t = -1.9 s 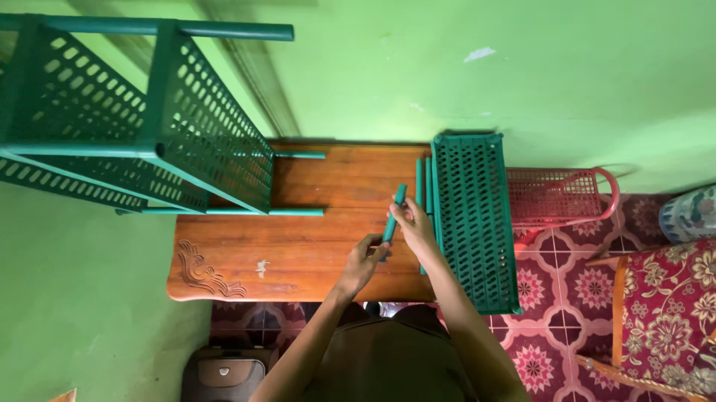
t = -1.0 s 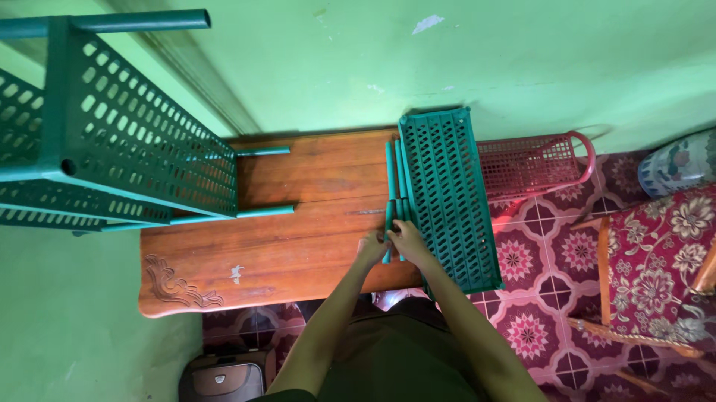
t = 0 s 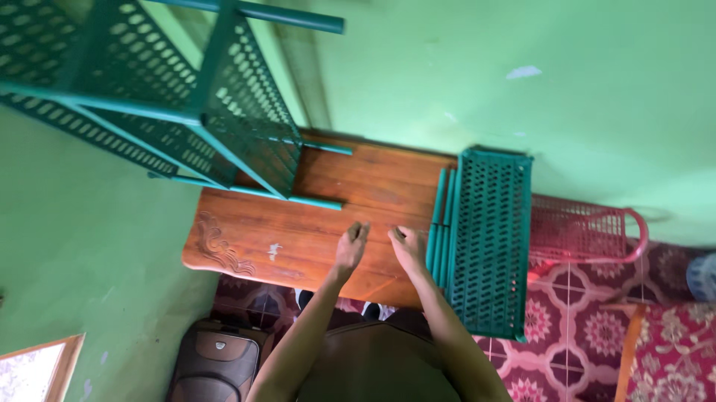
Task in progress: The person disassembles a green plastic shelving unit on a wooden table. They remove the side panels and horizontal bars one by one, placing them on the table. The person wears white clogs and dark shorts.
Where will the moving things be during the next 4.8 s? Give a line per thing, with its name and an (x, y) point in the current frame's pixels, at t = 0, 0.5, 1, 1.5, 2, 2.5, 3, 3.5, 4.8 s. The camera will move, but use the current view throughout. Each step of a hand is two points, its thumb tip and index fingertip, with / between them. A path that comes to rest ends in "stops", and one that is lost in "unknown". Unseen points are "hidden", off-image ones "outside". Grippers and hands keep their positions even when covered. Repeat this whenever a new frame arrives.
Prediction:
green plastic shelving unit: (168, 100) (200, 100) (217, 112) (210, 116) (175, 111) (173, 109) (163, 112) stops
green plastic rod: (291, 17) (291, 17) (323, 38) (310, 69) (233, 57) (298, 70) (311, 99) (319, 142) (397, 225)
left hand: (367, 225)/(363, 234) (284, 168)/(240, 159) (270, 173)/(263, 173) (249, 188)/(235, 191) (238, 139)/(219, 123) (227, 92)/(236, 31) (229, 110)/(242, 51) (311, 168)/(300, 139) (397, 237)/(394, 230)
right hand: (393, 230)/(402, 240) (318, 188)/(327, 195) (289, 154)/(292, 138) (268, 168)/(273, 148) (272, 130)/(264, 110) (265, 69)/(274, 62) (277, 90)/(299, 99) (326, 120)/(323, 126) (406, 236)/(407, 227)

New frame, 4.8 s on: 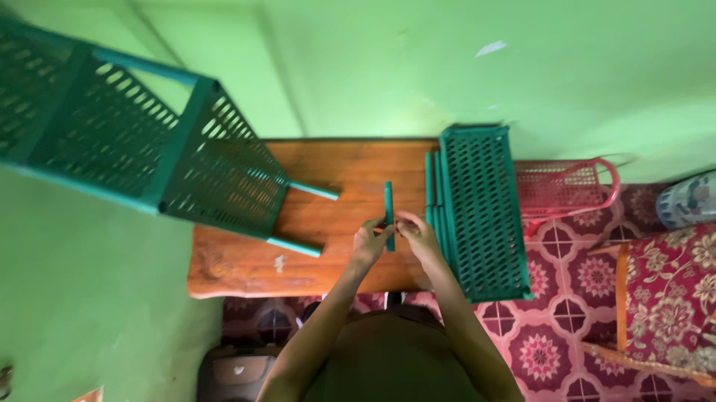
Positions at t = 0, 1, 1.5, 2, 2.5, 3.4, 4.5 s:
green plastic shelving unit: (129, 145) (129, 145) (129, 145) (129, 145) (129, 145) (136, 148) (183, 169)
green plastic rod: (389, 216) (422, 181) (429, 181) (420, 170) stops
left hand: (392, 227)/(386, 220) (422, 189)/(417, 179) (428, 195)/(426, 180) (419, 191)/(419, 199) (341, 206)/(342, 220) (257, 224)/(255, 209) (218, 220)/(218, 224)
right hand: (399, 224)/(398, 216) (449, 205)/(451, 195) (448, 206)/(450, 196) (453, 186)/(456, 201) (370, 195)/(385, 207) (225, 222)/(252, 179) (291, 213)/(296, 191)

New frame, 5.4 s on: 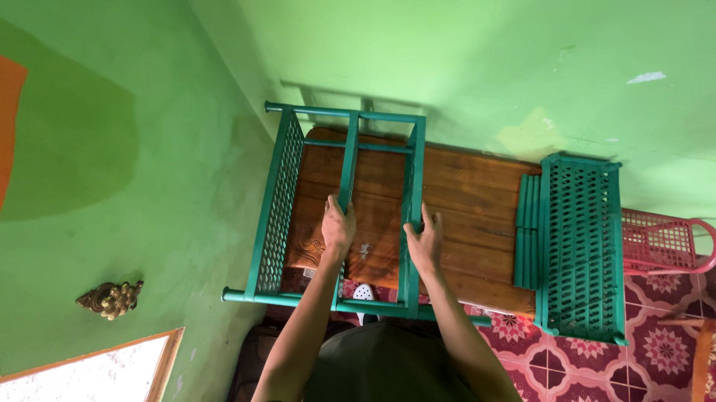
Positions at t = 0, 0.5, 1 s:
green plastic shelving unit: (345, 207) (343, 223) (350, 262)
left hand: (350, 202)/(339, 197) (380, 282)/(369, 257) (374, 310)/(367, 315)
right hand: (406, 225)/(425, 203) (403, 229)/(420, 210) (387, 320)/(404, 278)

